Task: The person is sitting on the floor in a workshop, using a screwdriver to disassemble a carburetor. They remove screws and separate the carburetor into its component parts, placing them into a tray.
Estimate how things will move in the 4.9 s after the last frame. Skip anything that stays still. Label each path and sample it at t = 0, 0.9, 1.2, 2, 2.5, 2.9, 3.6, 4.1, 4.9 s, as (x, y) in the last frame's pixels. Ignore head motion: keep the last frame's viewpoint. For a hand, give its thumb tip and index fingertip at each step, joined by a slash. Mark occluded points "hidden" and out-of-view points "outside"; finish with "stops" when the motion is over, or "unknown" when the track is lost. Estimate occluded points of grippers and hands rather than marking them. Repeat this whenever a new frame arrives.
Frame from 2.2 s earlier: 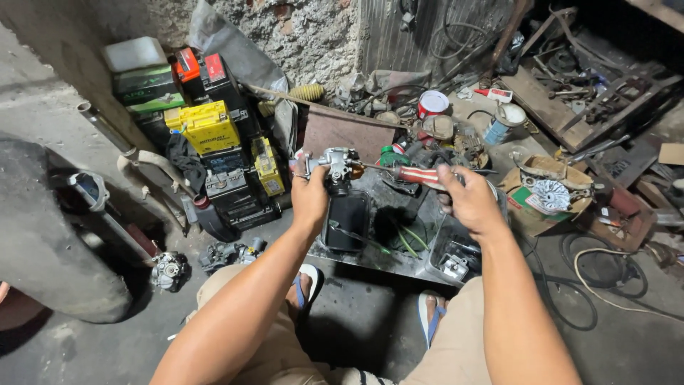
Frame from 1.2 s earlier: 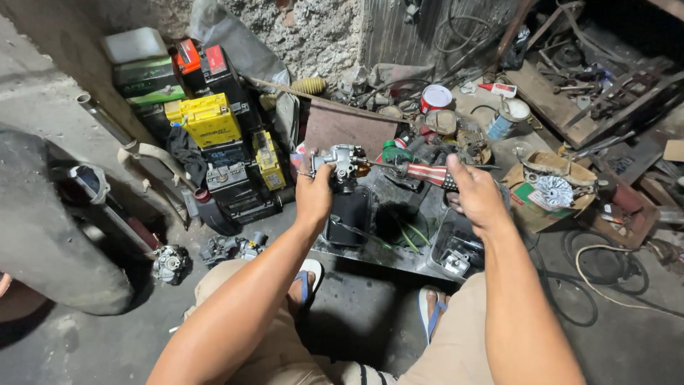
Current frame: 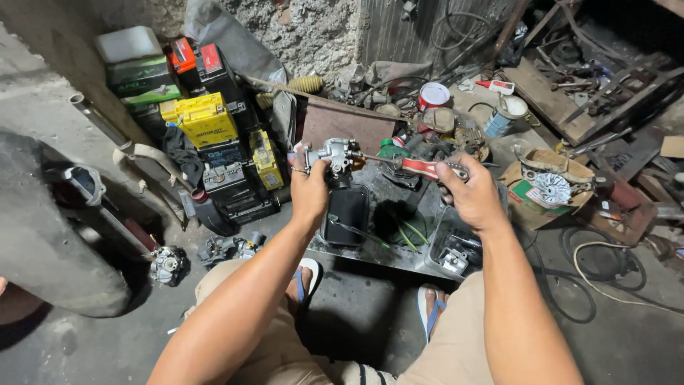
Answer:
right hand: (439, 166)/(441, 170) (437, 164)/(436, 174) (433, 169)/(438, 161) (448, 160)/(442, 168) (439, 166)/(438, 160) (444, 162)/(440, 163) (453, 156)/(446, 178) stops

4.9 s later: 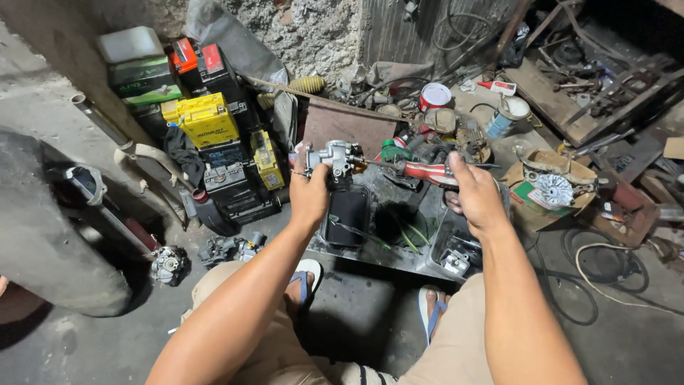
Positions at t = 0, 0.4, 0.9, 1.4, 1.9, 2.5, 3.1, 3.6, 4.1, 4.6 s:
screwdriver with stars-and-stripes handle: (420, 170) (419, 171) (420, 171) (419, 166) (421, 166) (419, 166) (419, 169) (420, 167) (422, 166) (420, 194)
left hand: (326, 166)/(308, 143) (330, 165)/(309, 139) (328, 165)/(309, 140) (328, 164)/(309, 140) (326, 164)/(308, 138) (325, 167)/(307, 141) (327, 166)/(309, 140) (326, 166)/(309, 139) (322, 155)/(301, 129) (321, 147)/(316, 128)
right hand: (454, 155)/(448, 179) (450, 158)/(449, 181) (448, 159)/(442, 175) (444, 164)/(441, 161) (444, 163)/(443, 162) (445, 161)/(442, 171) (448, 162)/(444, 173) (445, 164)/(445, 170) (446, 164)/(445, 167) (429, 209)/(431, 191)

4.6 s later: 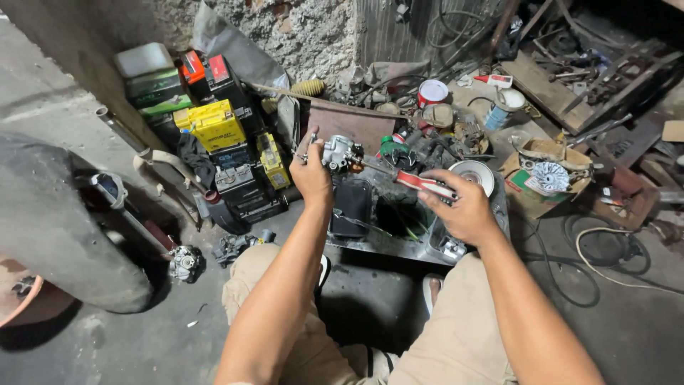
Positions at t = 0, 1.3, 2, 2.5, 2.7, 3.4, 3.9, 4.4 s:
silver carburetor body: (338, 154) (338, 156) (337, 157) (334, 158) (334, 159) (339, 155) (343, 143) (350, 144)
screwdriver with stars-and-stripes handle: (411, 181) (414, 182) (414, 180) (409, 181) (410, 183) (412, 184) (398, 190) (392, 210)
left hand: (320, 143)/(315, 126) (331, 157)/(320, 133) (328, 159)/(317, 140) (327, 157)/(315, 139) (326, 157)/(313, 139) (327, 149)/(317, 132) (325, 125)/(322, 131) (330, 120)/(350, 135)
right hand: (420, 194)/(421, 177) (424, 193)/(430, 179) (427, 185)/(431, 178) (425, 188)/(429, 180) (427, 180)/(426, 185) (426, 186)/(426, 191) (390, 208)/(404, 199) (392, 221)/(402, 216)

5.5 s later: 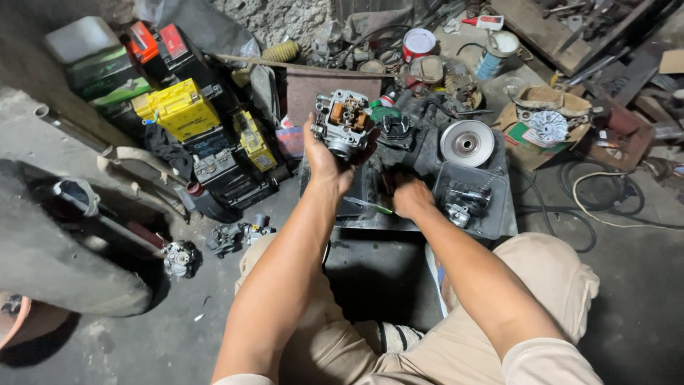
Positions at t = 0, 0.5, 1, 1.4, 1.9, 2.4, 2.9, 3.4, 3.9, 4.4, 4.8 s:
silver carburetor body: (343, 124) (422, 143) (462, 157) (462, 157) (458, 153) (451, 148) (438, 136) (431, 136) (425, 139) (439, 134) (441, 133)
silver carburetor float bowl: (457, 215) (457, 215) hidden hidden hidden hidden (490, 141) (462, 117) (448, 125) (456, 120) (455, 118)
left hand: (313, 107)/(348, 111) (400, 127)/(419, 135) (444, 142)/(461, 149) (441, 142)/(459, 152) (436, 139)/(453, 145) (426, 136)/(445, 140) (407, 133)/(421, 143) (410, 126)/(424, 138) (401, 130)/(419, 134) (430, 118)/(426, 124) (454, 118)/(435, 127)
right hand: (397, 190)/(396, 184) (453, 167)/(460, 164) (476, 188)/(493, 183) (467, 194)/(478, 195) (460, 198)/(471, 195) (460, 187)/(470, 187) (501, 116)/(500, 119) (446, 131)/(483, 108) (431, 144)/(454, 109) (447, 140)/(468, 106) (464, 132)/(468, 108)

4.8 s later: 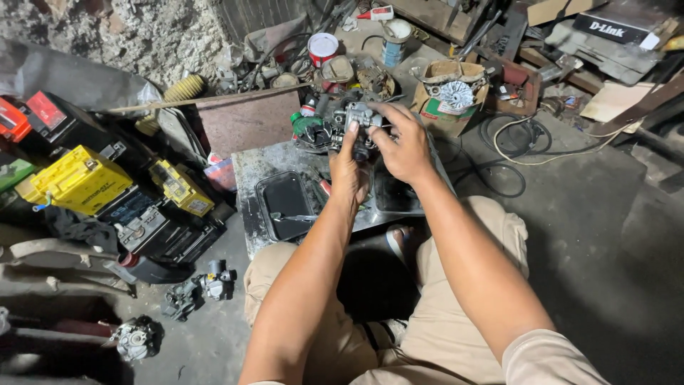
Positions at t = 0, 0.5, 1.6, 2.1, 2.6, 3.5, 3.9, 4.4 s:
silver carburetor body: (354, 135) (363, 142) (366, 145) (354, 139) (347, 135) (342, 131) (338, 131) (336, 131)
silver carburetor float bowl: (361, 118) (364, 130) (368, 131) (355, 126) (346, 123) (340, 118) stops
left hand: (359, 118)/(348, 129) (342, 120)/(361, 127) (350, 126)/(363, 132) (337, 120)/(349, 124) (321, 119)/(339, 123) (326, 126)/(339, 133) (318, 126)/(315, 140) (324, 126)/(308, 138)
right hand: (372, 130)/(369, 105) (400, 111)/(392, 108) (381, 176)/(384, 171) (397, 139)/(393, 136) (391, 127)/(383, 124) (363, 138)/(361, 136) (355, 138)/(356, 138) (355, 134)/(357, 138)

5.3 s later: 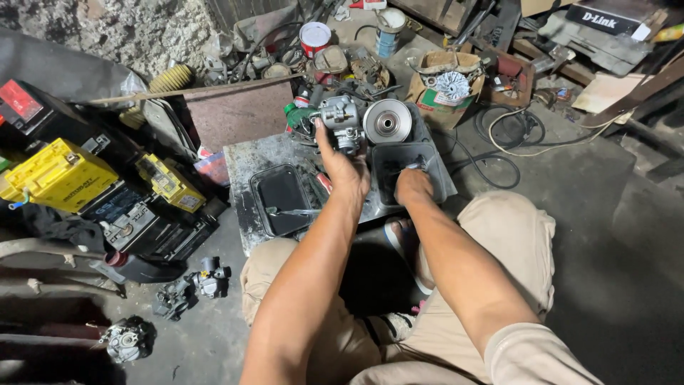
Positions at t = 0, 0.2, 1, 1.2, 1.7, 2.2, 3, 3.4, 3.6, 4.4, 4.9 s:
right hand: (404, 183)/(407, 182) (403, 184)/(403, 183) (417, 178)/(416, 177) (425, 177)/(425, 175) (405, 172)/(398, 172) (420, 189)/(425, 179) (407, 205)/(402, 185) (402, 202)/(405, 192) (407, 187)/(403, 173) (395, 205)/(394, 187) (396, 212)/(395, 188)

